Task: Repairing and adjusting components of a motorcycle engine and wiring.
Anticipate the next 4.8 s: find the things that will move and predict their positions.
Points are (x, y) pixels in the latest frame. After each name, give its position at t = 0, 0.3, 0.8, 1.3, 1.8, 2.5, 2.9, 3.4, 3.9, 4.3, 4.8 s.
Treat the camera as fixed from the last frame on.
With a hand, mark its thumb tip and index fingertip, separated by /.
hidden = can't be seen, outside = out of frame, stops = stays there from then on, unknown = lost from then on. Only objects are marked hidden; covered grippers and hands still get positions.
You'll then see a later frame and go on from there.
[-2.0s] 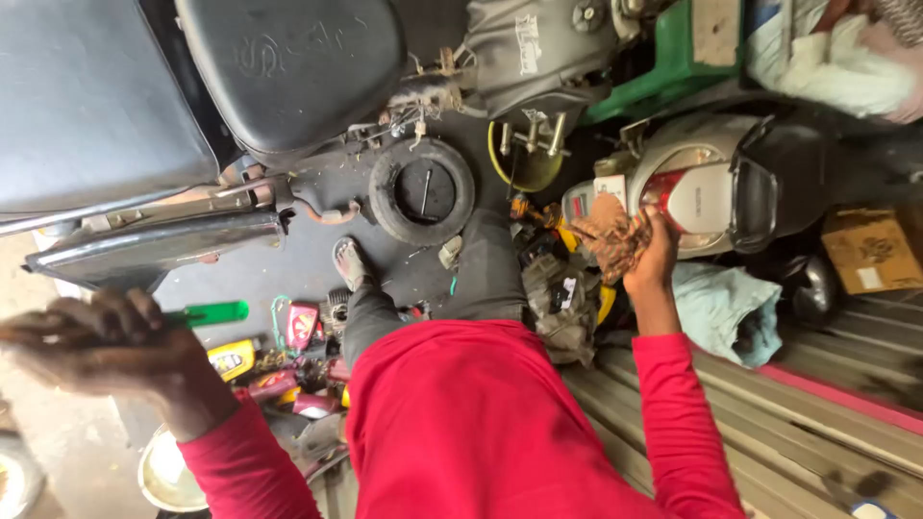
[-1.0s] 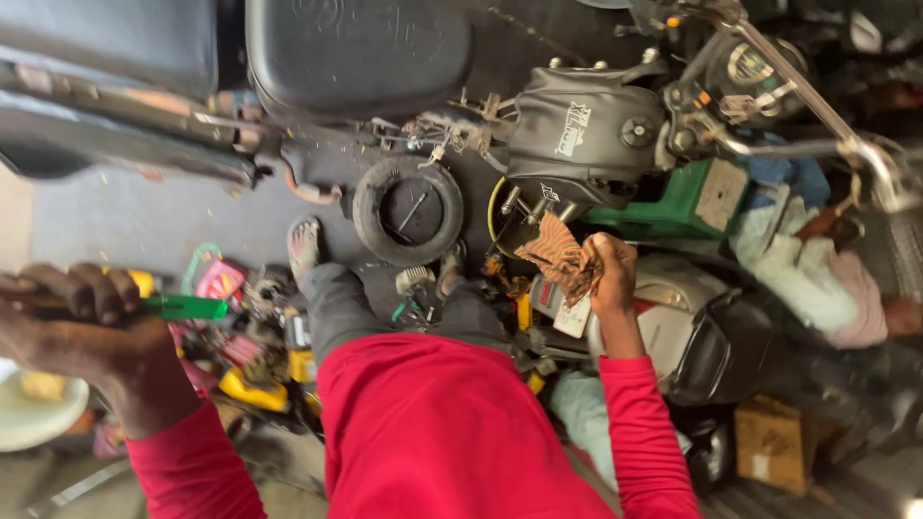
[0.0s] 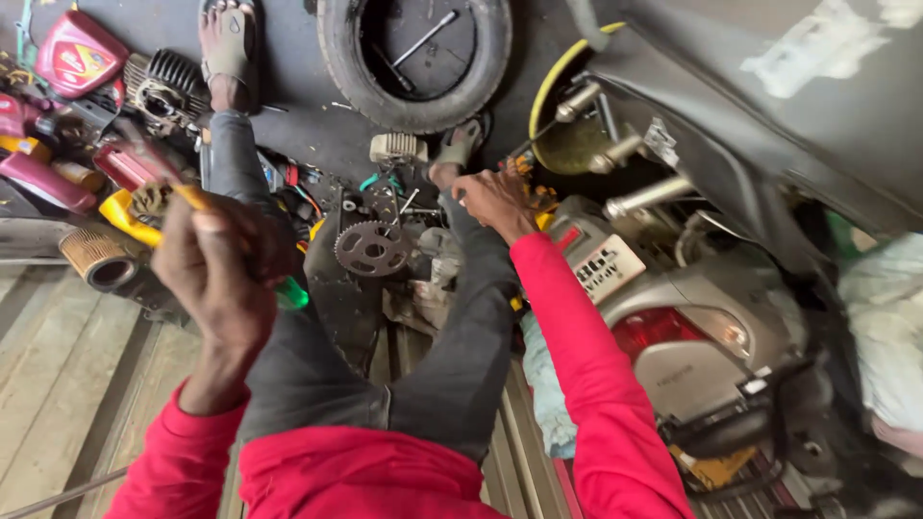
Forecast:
screwdriver with green handle and yellow shaft: (224, 228) (318, 208) (394, 156) (427, 155) (425, 152) (426, 118) (432, 105) (432, 122) (433, 140) (433, 155) (451, 212)
orange patterned rag: (508, 185) (470, 179) (435, 262) (482, 283) (501, 285) (494, 278) (492, 279) (478, 269) (458, 202) (475, 234) (510, 295)
round metal sprocket stand: (372, 248) (372, 248) (372, 248) (461, 310) (457, 309) (458, 318) (465, 328) (460, 339) stops
left hand: (198, 215)/(240, 237) (308, 201)/(326, 217) (401, 156)/(396, 180) (430, 155)/(420, 179) (431, 155)/(420, 176) (432, 122)/(414, 155) (436, 108)/(421, 136) (456, 82)/(443, 112) (484, 82)/(461, 121) (461, 22)/(456, 83) (453, 175)/(471, 195)
right hand: (463, 195)/(457, 195) (456, 196)/(451, 201) (417, 294)/(421, 297) (452, 312)/(457, 312) (470, 304)/(469, 297) (465, 305)/(450, 299) (467, 308)/(449, 306) (458, 288)/(446, 284) (447, 229)/(439, 212) (484, 350)/(473, 324) (508, 274)/(494, 248)

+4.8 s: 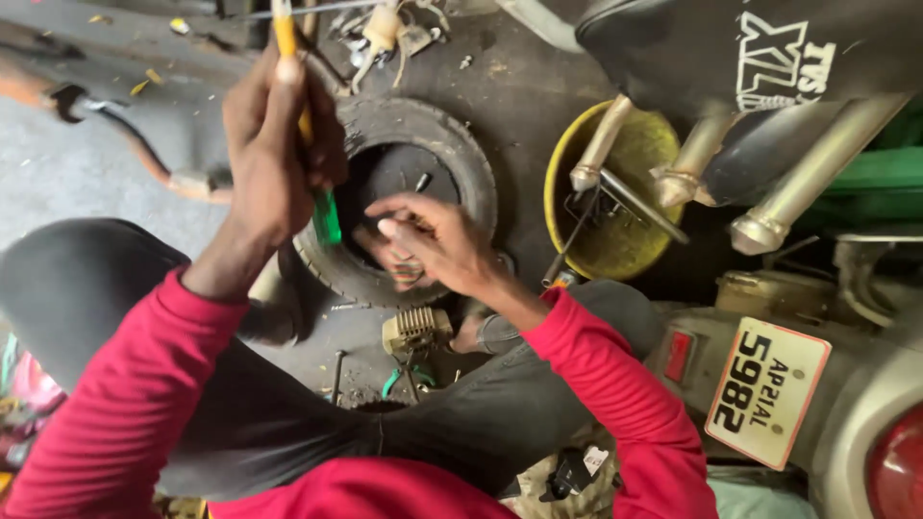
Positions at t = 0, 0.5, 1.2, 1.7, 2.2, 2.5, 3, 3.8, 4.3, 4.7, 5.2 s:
screwdriver with green handle and yellow shaft: (304, 123) (319, 108) (401, 111) (344, 89) (420, 143) (482, 162) (517, 154) (519, 150) (480, 161) (498, 159) (496, 169)
orange patterned rag: (395, 257) (381, 261) (394, 270) (459, 177) (435, 193) (446, 167) (434, 157) outside outside outside outside
left hand: (293, 69)/(320, 113) (272, 56)/(313, 91) (390, 109)/(410, 139) (353, 76)/(376, 101) (429, 151)/(429, 167) (471, 182)/(457, 148) (368, 151)/(377, 102) outside outside outside outside
right hand: (386, 229)/(370, 218) (375, 222)/(364, 227) (391, 230)/(380, 220) (495, 147)/(492, 136) (427, 215)/(430, 160) (462, 199)/(463, 158) (489, 163)/(491, 147) (490, 168)/(489, 148) (467, 195)/(461, 175) (483, 194)/(474, 175) (485, 204)/(473, 186)

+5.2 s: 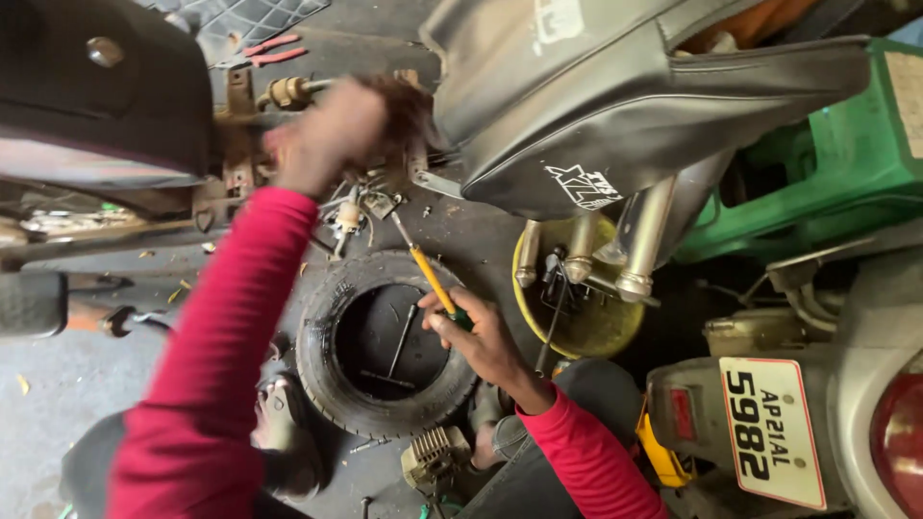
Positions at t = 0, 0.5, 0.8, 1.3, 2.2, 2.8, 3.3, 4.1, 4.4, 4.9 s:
screwdriver with green handle and yellow shaft: (438, 288) (436, 301) (438, 297) (439, 302) (431, 307) (474, 285) (470, 283) (464, 286) stops
orange patterned rag: (382, 112) (404, 136) (359, 157) (276, 137) (324, 162) (395, 166) stops
left hand: (370, 129)/(360, 129) (410, 154)/(407, 144) (450, 179)/(444, 163) (264, 149)/(275, 104) (328, 185)/(333, 155) (412, 208)/(404, 162) (401, 202)/(402, 176) (401, 194)/(396, 170) (400, 198)/(411, 173) (412, 205)/(418, 176)
right hand: (435, 318)/(424, 306) (432, 331)/(422, 318) (435, 329)/(424, 317) (436, 333)/(426, 321) (430, 333)/(420, 321) (464, 311)/(455, 299) (463, 311)/(454, 301) (459, 318)/(447, 308) stops

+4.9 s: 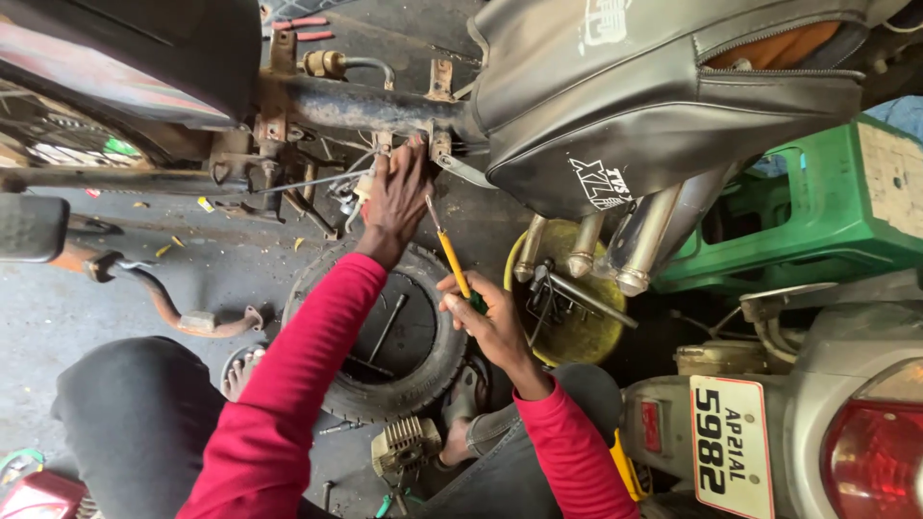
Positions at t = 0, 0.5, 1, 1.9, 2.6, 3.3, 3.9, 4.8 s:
screwdriver with green handle and yellow shaft: (456, 270) (455, 271) (457, 268) (475, 276) (445, 270) (423, 267) (437, 268) (434, 268)
orange patterned rag: (404, 156) (400, 201) (406, 171) (496, 275) (285, 249) (348, 221) (369, 264) (326, 237)
left hand: (417, 193)/(425, 167) (397, 220)/(400, 189) (416, 184)/(421, 164) (479, 288)/(484, 287) (339, 206)/(322, 204) (359, 192)/(331, 168) (366, 253)/(379, 216) (365, 226)/(384, 187)
right hand: (450, 298)/(442, 290) (450, 301)/(441, 291) (452, 296)/(443, 288) (467, 303)/(456, 295) (439, 295)/(432, 287) (420, 288)/(413, 283) (433, 270)/(427, 258) (436, 271)/(422, 260)

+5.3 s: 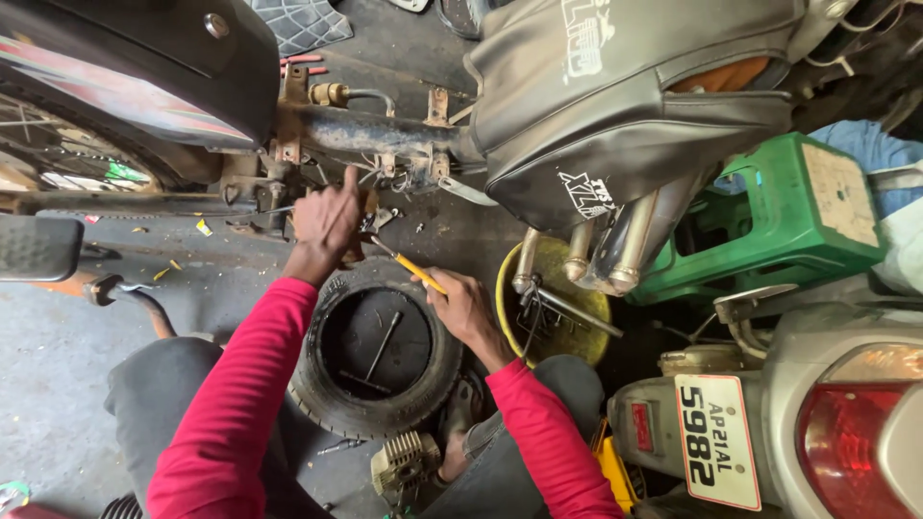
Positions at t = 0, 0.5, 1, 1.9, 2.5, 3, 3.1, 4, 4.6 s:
screwdriver with green handle and yellow shaft: (427, 278) (424, 283) (420, 286) (429, 253) (400, 221) (406, 226) (405, 234) (369, 241) (360, 228)
orange patterned rag: (346, 245) (347, 238) (340, 248) (308, 216) (297, 216) (325, 238) (327, 237) (261, 304) (249, 297)
carburetor with fuel filter and hoses: (366, 211) (367, 206) (366, 206) (368, 198) (356, 199) (360, 198) (357, 201) (341, 214) (337, 192)
left hand: (354, 189)/(345, 177) (350, 190)/(343, 197) (380, 203)/(352, 190) (370, 208)/(344, 202) (367, 194)/(340, 191) (362, 195)/(341, 189) (362, 194)/(342, 188) (312, 274)/(310, 273) (293, 264)/(296, 270)
right hand: (429, 281)/(417, 275) (426, 288)/(416, 278) (420, 291)/(410, 280) (413, 232)/(416, 218) (385, 197)/(393, 202) (385, 209)/(387, 205) (386, 218)/(389, 214) (347, 232)/(346, 219) (342, 211)/(344, 188)

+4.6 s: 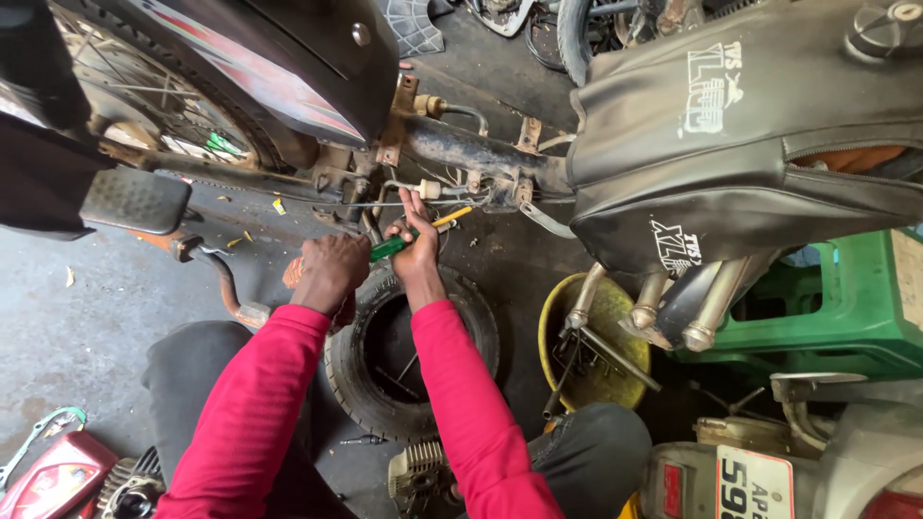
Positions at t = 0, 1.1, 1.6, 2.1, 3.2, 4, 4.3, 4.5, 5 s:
screwdriver with green handle and yellow shaft: (424, 229) (424, 255) (425, 233) (425, 227) (464, 234) (482, 244) (482, 245) (482, 250) (475, 288)
orange patterned rag: (310, 280) (305, 270) (308, 267) (313, 263) (321, 263) (331, 252) (365, 240) (377, 251) (429, 287)
left hand: (357, 254)/(358, 260) (360, 250)/(363, 251) (367, 249)/(383, 237) (373, 248)/(380, 241) (378, 252)/(380, 252) (390, 249)/(387, 249) (418, 255)/(420, 233) (433, 250)/(427, 225) (412, 270)/(410, 250)
right hand: (411, 210)/(416, 187) (413, 251)/(401, 265) (427, 233)/(433, 198) (425, 231)/(428, 211) (464, 218)/(472, 196) (462, 226)/(460, 220) (467, 231)/(462, 220) (464, 240)/(459, 231) (456, 279)/(452, 287)

